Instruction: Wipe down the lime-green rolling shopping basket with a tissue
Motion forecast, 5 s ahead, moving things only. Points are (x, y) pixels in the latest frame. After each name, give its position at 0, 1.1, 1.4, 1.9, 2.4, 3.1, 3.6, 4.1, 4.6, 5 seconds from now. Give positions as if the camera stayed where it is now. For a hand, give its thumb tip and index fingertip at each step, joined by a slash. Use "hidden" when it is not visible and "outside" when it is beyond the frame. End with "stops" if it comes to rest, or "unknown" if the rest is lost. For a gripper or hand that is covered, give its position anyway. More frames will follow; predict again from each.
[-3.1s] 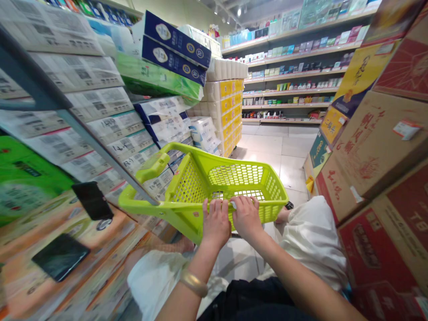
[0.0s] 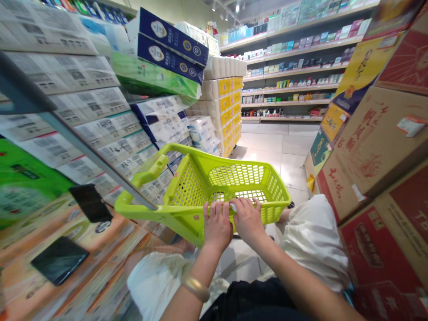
lime-green rolling shopping basket: (217, 190) (217, 190) (217, 191) (217, 190) (217, 189) (221, 189) (224, 185) (227, 182) (231, 181) (231, 182)
white tissue: (233, 207) (234, 207) (254, 206) (247, 206) (240, 207) (272, 206) (266, 209) (250, 220) (236, 217) (234, 215)
left hand: (227, 219)/(229, 204) (227, 219)/(228, 204) (226, 220)/(228, 203) (226, 221)/(229, 204) (227, 221)/(230, 204) (231, 221)/(233, 204) (224, 213)/(229, 196) (232, 209)/(235, 202) (227, 206)/(230, 206) (229, 207)/(231, 207)
right hand: (239, 211)/(229, 204) (239, 210)/(229, 204) (258, 210)/(248, 202) (254, 210)/(244, 203) (246, 212)/(236, 204) (276, 212)/(267, 202) (272, 215)/(263, 204) (253, 225)/(247, 214) (237, 223)/(235, 214) (234, 219)/(232, 211)

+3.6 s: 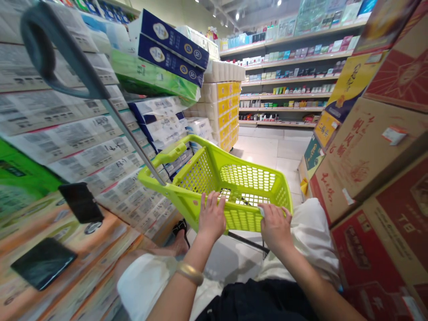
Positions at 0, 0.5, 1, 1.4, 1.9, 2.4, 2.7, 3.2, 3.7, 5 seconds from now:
white tissue: (262, 211) (246, 223) (232, 219) (230, 217) (232, 220) (240, 229) (233, 225) (228, 219) (234, 229) (248, 225)
left hand: (220, 215)/(225, 198) (229, 211)/(232, 204) (224, 208)/(226, 208) (226, 209)/(228, 209) (226, 209)/(228, 211) (226, 210)/(228, 211) (224, 209)/(226, 210) (224, 208)/(225, 210) (223, 207)/(222, 208) (234, 245)/(235, 236)
right hand: (267, 218)/(259, 207) (248, 227)/(244, 216) (233, 225)/(231, 217) (230, 221)/(228, 213) (232, 224)/(231, 218) (241, 234)/(237, 225) (234, 228)/(231, 219) (227, 222)/(225, 216) (233, 234)/(232, 228) (247, 229)/(243, 224)

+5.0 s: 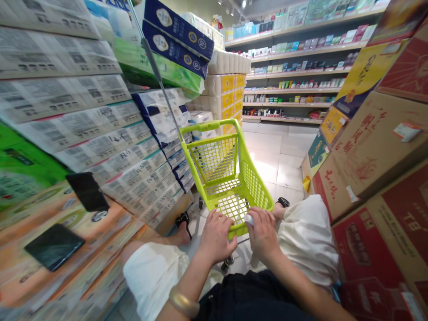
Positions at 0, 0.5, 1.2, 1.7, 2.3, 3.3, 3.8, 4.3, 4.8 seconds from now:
white tissue: (249, 218) (256, 217) (252, 219) (259, 213) (251, 215) (248, 217) (241, 220) (238, 221) (232, 224)
left hand: (235, 237)/(236, 228) (227, 231)/(228, 227) stops
right hand: (248, 222)/(244, 217) (258, 223)/(251, 213) (253, 224)/(247, 215) (257, 212)/(256, 208) (249, 214)/(246, 207) (249, 221)/(242, 211) (244, 224)/(236, 214) (240, 226)/(233, 216) (235, 230)/(226, 219)

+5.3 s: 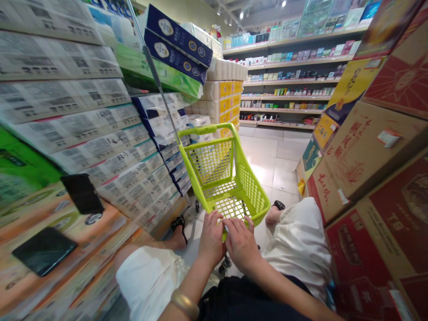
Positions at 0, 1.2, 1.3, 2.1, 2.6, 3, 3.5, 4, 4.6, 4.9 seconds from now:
white tissue: (227, 228) (236, 223) (246, 218) (240, 224) (240, 223) (249, 218) (251, 218) (249, 218) (242, 223) (242, 222)
right hand: (231, 232)/(222, 221) (239, 228)/(231, 218) (247, 222)/(240, 212) (241, 226)/(233, 216) (242, 226)/(235, 216) (248, 221)/(243, 212) (250, 220)/(244, 210) (249, 222)/(243, 212) (242, 226)/(235, 216) (243, 225)/(236, 216)

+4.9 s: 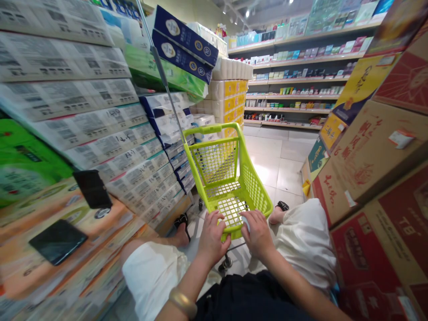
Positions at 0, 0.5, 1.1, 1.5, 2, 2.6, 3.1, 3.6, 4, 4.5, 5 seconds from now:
white tissue: (245, 221) (244, 222) (244, 223) (238, 224) (236, 225) (238, 225) (258, 218) (251, 223) (240, 227) (248, 222) (247, 215)
left hand: (227, 234)/(228, 230) (229, 233)/(230, 229) (228, 235)/(229, 230) (231, 233)/(233, 226) (233, 233)/(233, 226) (229, 234)/(230, 229) (227, 236)/(227, 233) (210, 228)/(210, 231) (234, 235)/(239, 227) (235, 239)/(239, 231) (234, 241)/(238, 232)
right hand: (246, 224)/(239, 214) (245, 225)/(237, 215) (244, 225)/(237, 217) (238, 227)/(231, 218) (238, 229)/(229, 219) (239, 229)/(231, 220) (257, 219)/(252, 212) (252, 225)/(244, 217) (246, 231)/(235, 221) (249, 225)/(240, 216) (247, 218)/(238, 209)

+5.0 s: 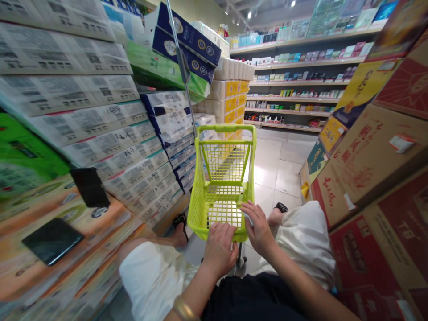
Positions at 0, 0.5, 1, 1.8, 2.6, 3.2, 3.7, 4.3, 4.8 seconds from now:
white tissue: (247, 216) (249, 214) (248, 208) (249, 226) (250, 215) (249, 221) (249, 210) (246, 210) (245, 208)
left hand: (233, 242)/(237, 234) (234, 243)/(238, 234) (232, 244)/(236, 235) (230, 247)/(235, 238) (230, 247)/(234, 238) (229, 247)/(233, 240) (229, 244)/(232, 239) (225, 240)/(226, 235) (225, 239)/(223, 236)
right hand: (247, 219)/(238, 210) (248, 215)/(242, 206) (248, 210)/(241, 202) (247, 229)/(240, 218) (248, 218)/(242, 207) (247, 225)/(240, 214) (248, 211)/(241, 202) (244, 212)/(237, 205) (244, 210)/(237, 203)

